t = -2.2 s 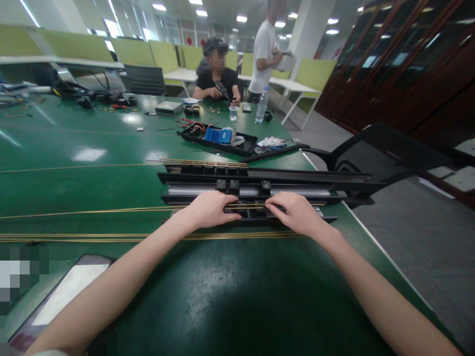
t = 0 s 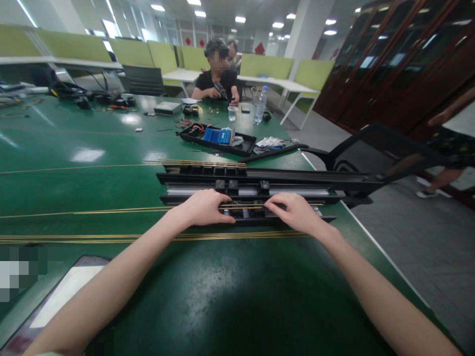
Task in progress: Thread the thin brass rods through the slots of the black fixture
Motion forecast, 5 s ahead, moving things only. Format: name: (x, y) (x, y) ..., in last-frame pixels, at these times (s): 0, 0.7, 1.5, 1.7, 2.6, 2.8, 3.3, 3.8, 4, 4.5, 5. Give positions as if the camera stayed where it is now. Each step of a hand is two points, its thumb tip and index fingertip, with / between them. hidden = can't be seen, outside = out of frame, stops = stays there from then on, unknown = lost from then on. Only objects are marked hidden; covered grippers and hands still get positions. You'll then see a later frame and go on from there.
right hand: (267, 204)/(266, 208) (273, 205)/(275, 211) (284, 207)/(283, 212) (287, 207)/(285, 212) (297, 205)/(299, 209) (300, 206)/(303, 207) (308, 206)/(310, 207) (312, 206)/(313, 210) (316, 205)/(317, 211) (319, 202)/(324, 216) (321, 200)/(332, 214)

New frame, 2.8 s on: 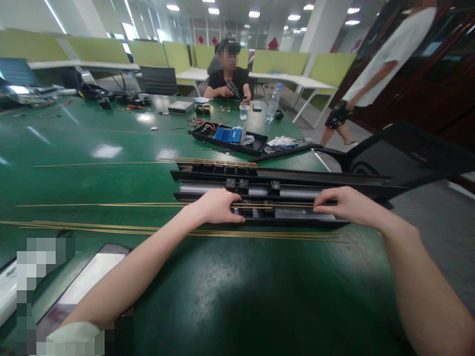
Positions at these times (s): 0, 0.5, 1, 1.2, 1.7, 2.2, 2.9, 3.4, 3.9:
right hand: (313, 209)/(316, 210) (322, 209)/(324, 210) (326, 209)/(327, 214) (330, 209)/(331, 214) (334, 205)/(339, 220) (336, 204)/(348, 219) (325, 193)/(321, 193) (280, 206)/(276, 206) (280, 206)/(277, 207)

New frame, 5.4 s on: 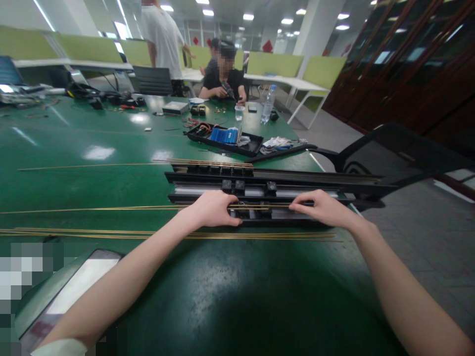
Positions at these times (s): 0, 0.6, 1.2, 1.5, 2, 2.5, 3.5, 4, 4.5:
right hand: (290, 206)/(290, 212) (301, 207)/(301, 213) (317, 206)/(318, 212) (324, 207)/(327, 214) (335, 205)/(334, 214) (342, 203)/(340, 208) (275, 205)/(270, 205) stops

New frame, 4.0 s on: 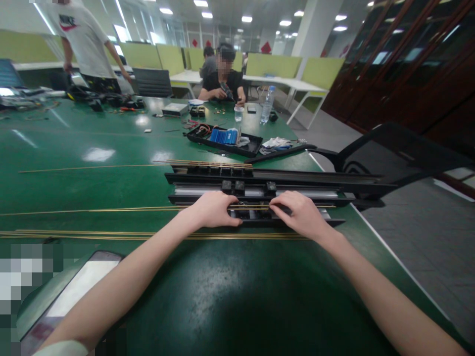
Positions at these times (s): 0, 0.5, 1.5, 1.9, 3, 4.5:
right hand: (273, 206)/(271, 207) (274, 206)/(272, 207) (277, 206)/(274, 207) (279, 206)/(276, 207) (287, 206)/(286, 209) (302, 208)/(305, 215)

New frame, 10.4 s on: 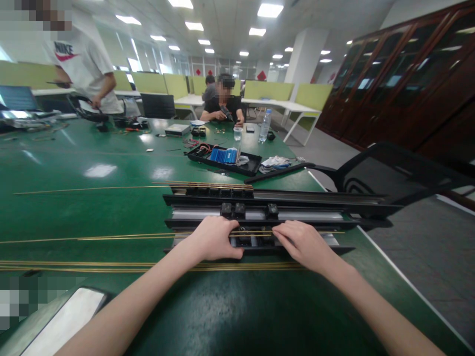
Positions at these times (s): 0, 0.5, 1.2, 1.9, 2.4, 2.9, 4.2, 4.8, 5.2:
right hand: (277, 233)/(272, 236) (276, 232)/(271, 233) (276, 229)/(270, 227) (269, 237)/(265, 221) (271, 239)/(266, 222) (284, 231)/(279, 233) (288, 230)/(293, 240) (291, 232)/(290, 239) (294, 232)/(290, 236)

